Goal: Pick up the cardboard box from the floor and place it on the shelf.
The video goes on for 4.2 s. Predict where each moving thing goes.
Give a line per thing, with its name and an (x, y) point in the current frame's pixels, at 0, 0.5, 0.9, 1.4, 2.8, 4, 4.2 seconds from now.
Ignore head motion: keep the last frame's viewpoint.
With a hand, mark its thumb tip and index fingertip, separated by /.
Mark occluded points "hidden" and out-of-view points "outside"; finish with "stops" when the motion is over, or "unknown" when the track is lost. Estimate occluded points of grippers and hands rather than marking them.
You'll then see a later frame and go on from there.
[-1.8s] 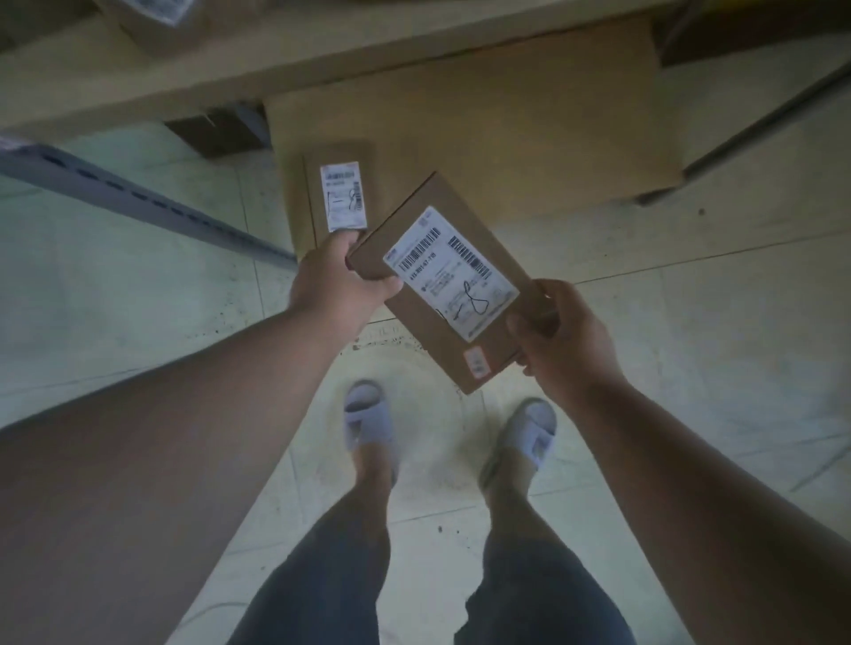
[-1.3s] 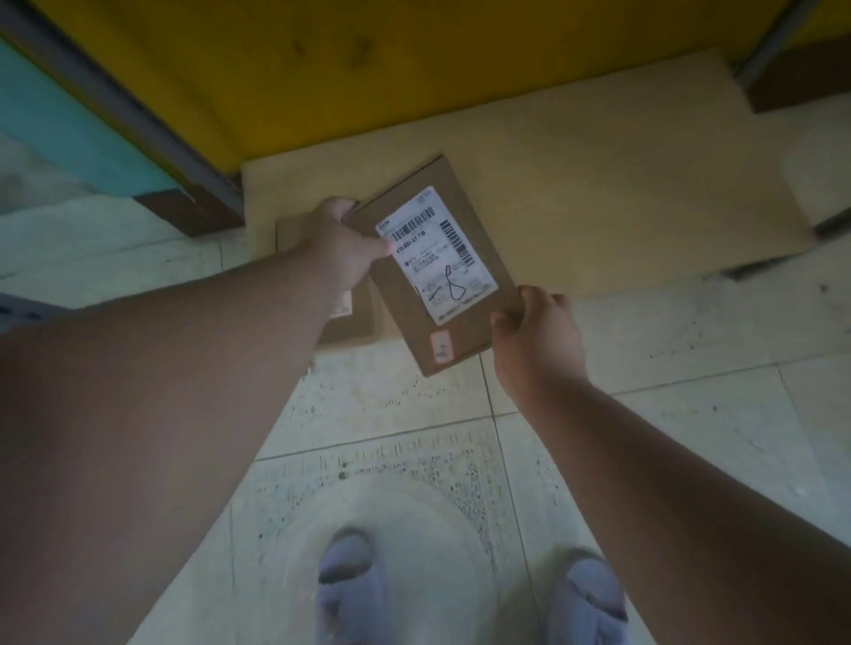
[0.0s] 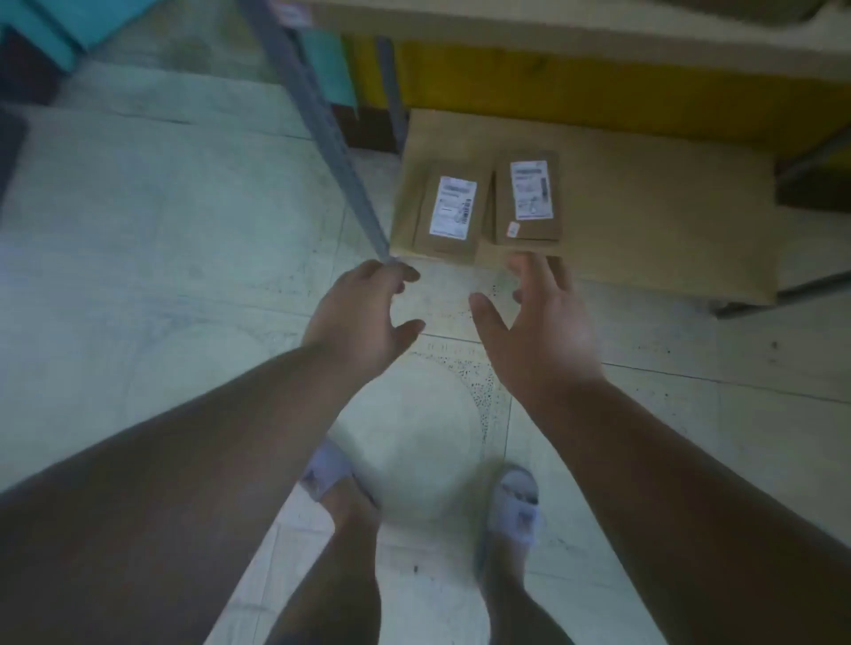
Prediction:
left hand: (421, 322)/(412, 274) outside unknown

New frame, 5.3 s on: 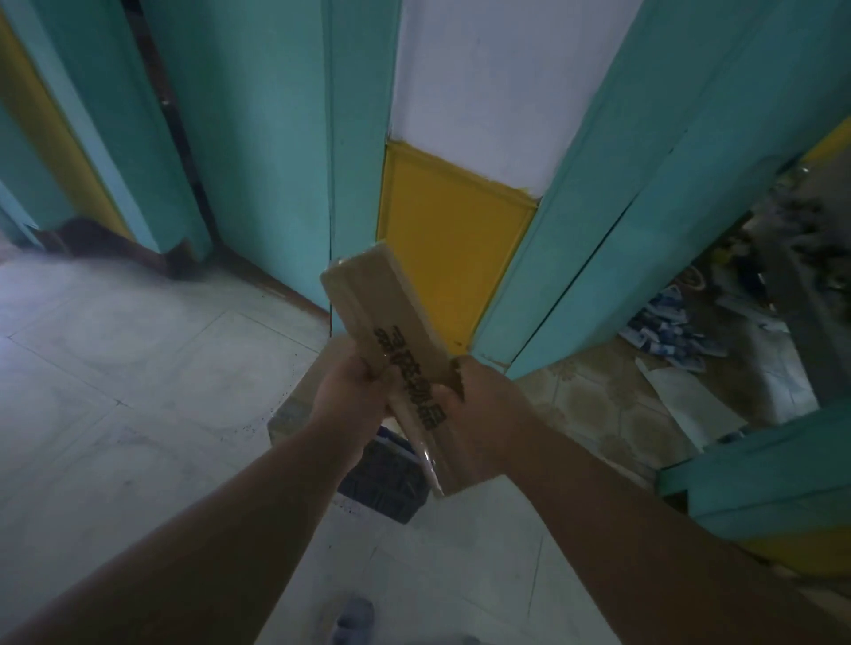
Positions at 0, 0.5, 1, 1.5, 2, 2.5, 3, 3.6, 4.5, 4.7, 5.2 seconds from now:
long narrow taped cardboard box: (407, 370) (417, 368) (414, 378) (532, 409) outside outside hidden hidden hidden hidden hidden
left hand: (393, 371)/(402, 367) (392, 376)/(403, 359) (421, 401)/(401, 367) (493, 493)/(491, 444) outside outside unknown
right hand: (436, 382)/(448, 382) (444, 359)/(446, 384) (402, 370)/(459, 347) (552, 398)/(556, 379) outside unknown

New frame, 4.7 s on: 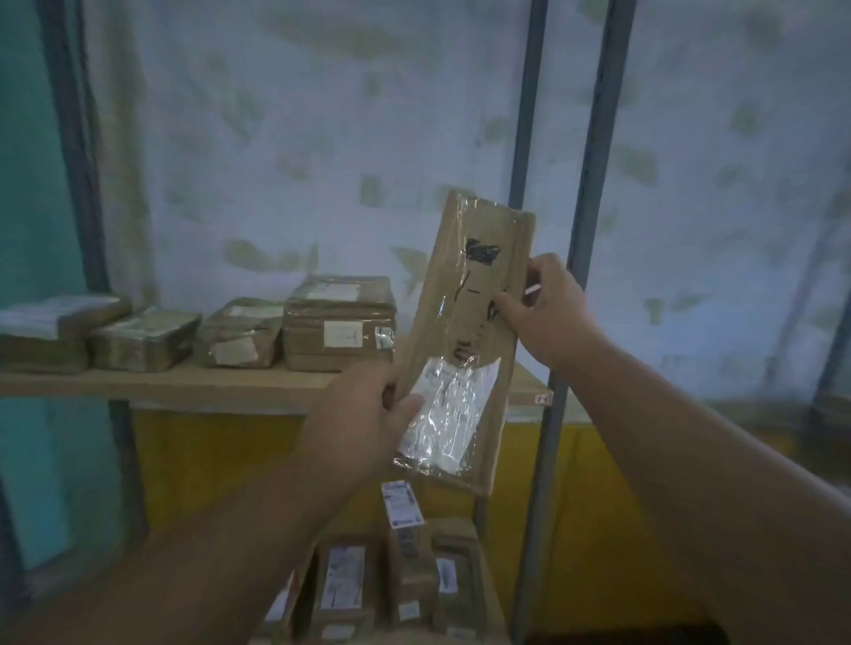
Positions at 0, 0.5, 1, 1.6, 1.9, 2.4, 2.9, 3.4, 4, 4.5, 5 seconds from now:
long narrow taped cardboard box: (463, 342) (462, 293) (440, 327) (443, 343) stops
left hand: (421, 393)/(404, 408) (429, 301)/(420, 309) (425, 311)/(422, 307) (423, 311)/(410, 309) (288, 348)/(280, 338) outside unknown
right hand: (497, 290)/(514, 277) (486, 264)/(483, 242) (460, 293)/(457, 299) (439, 293)/(433, 272) (308, 278)/(305, 246) outside unknown

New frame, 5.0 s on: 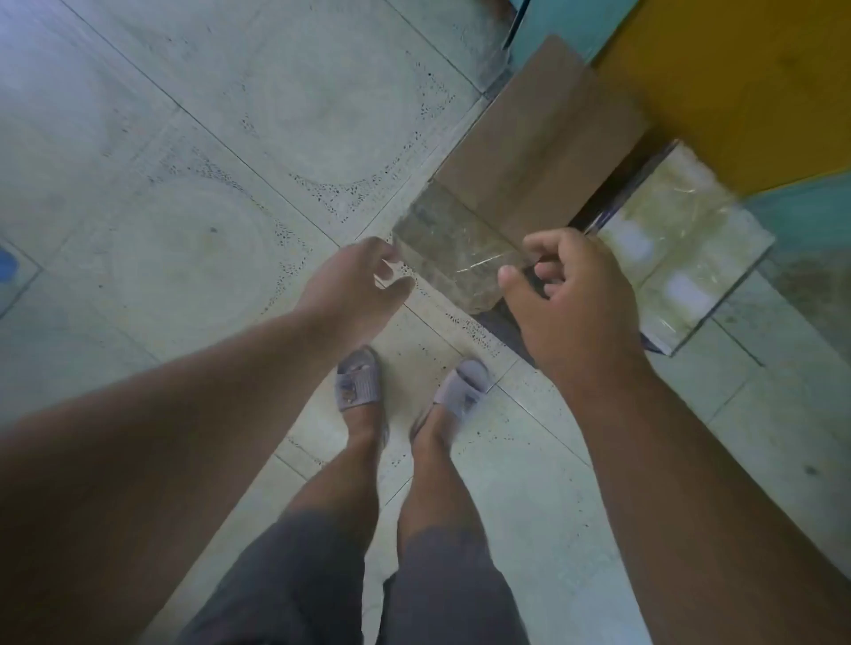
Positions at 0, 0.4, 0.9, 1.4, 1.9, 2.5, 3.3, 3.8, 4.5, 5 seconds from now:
small taped box with white 1-6 label: (455, 249) (456, 250) (465, 212) hidden hidden hidden hidden hidden hidden hidden
left hand: (405, 274)/(396, 258) (411, 239)/(405, 234) (354, 168)/(336, 175) unknown
right hand: (505, 267)/(522, 242) (482, 269)/(508, 258) (633, 221)/(628, 273) unknown

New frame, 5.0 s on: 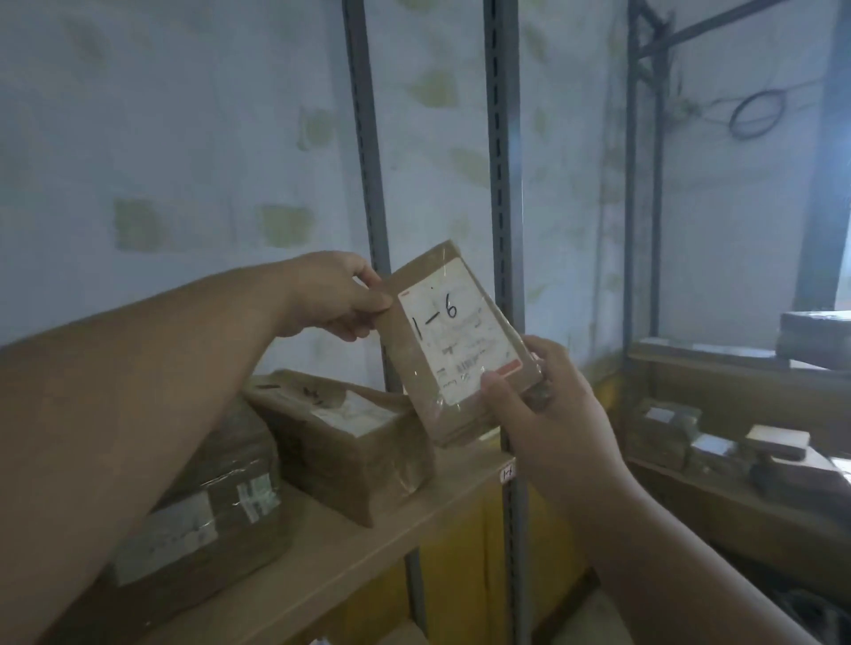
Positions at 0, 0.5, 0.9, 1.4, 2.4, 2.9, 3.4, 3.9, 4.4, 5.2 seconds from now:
long narrow taped cardboard box: (346, 442) (346, 442) (346, 442) (346, 442) (362, 461) (394, 465) (327, 494) hidden hidden hidden
small taped box with white 1-6 label: (456, 343) (450, 332) (459, 327) (482, 333) (449, 390) (483, 417) (513, 482) hidden hidden hidden
left hand: (390, 305)/(385, 299) (381, 296)/(375, 307) (392, 295)/(380, 278) (402, 383)/(381, 347) (317, 431)/(353, 430) (379, 464)/(382, 413) outside unknown
right hand: (486, 374)/(509, 338) (420, 435)/(506, 315) (439, 430)/(520, 326) (460, 422)/(530, 327) (423, 430)/(477, 368) (452, 446)/(475, 410) (221, 622)/(283, 483) unknown

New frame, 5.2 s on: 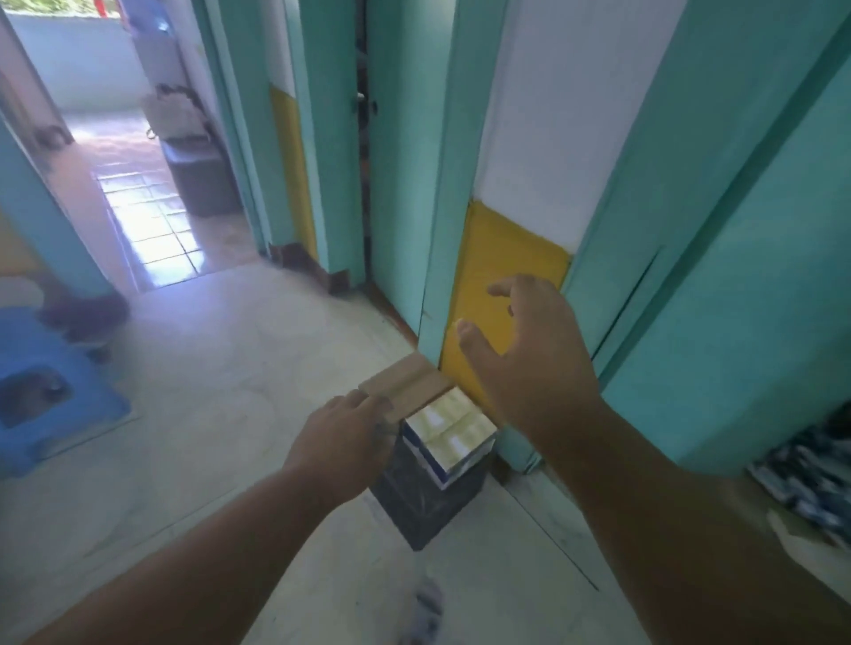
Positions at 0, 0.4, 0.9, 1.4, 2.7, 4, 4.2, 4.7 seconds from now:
yellow, white and blue taped carton: (449, 435) (449, 435) (449, 435) (448, 433) (499, 486) hidden hidden hidden
left hand: (393, 426)/(395, 403) (385, 339)/(384, 332) (408, 392)/(409, 390) (413, 425)/(401, 426) (417, 483)/(430, 477) unknown
right hand: (463, 317)/(486, 283) (423, 265)/(439, 254) (447, 353)/(458, 349) (455, 397)/(470, 389) (535, 503)/(539, 523) unknown

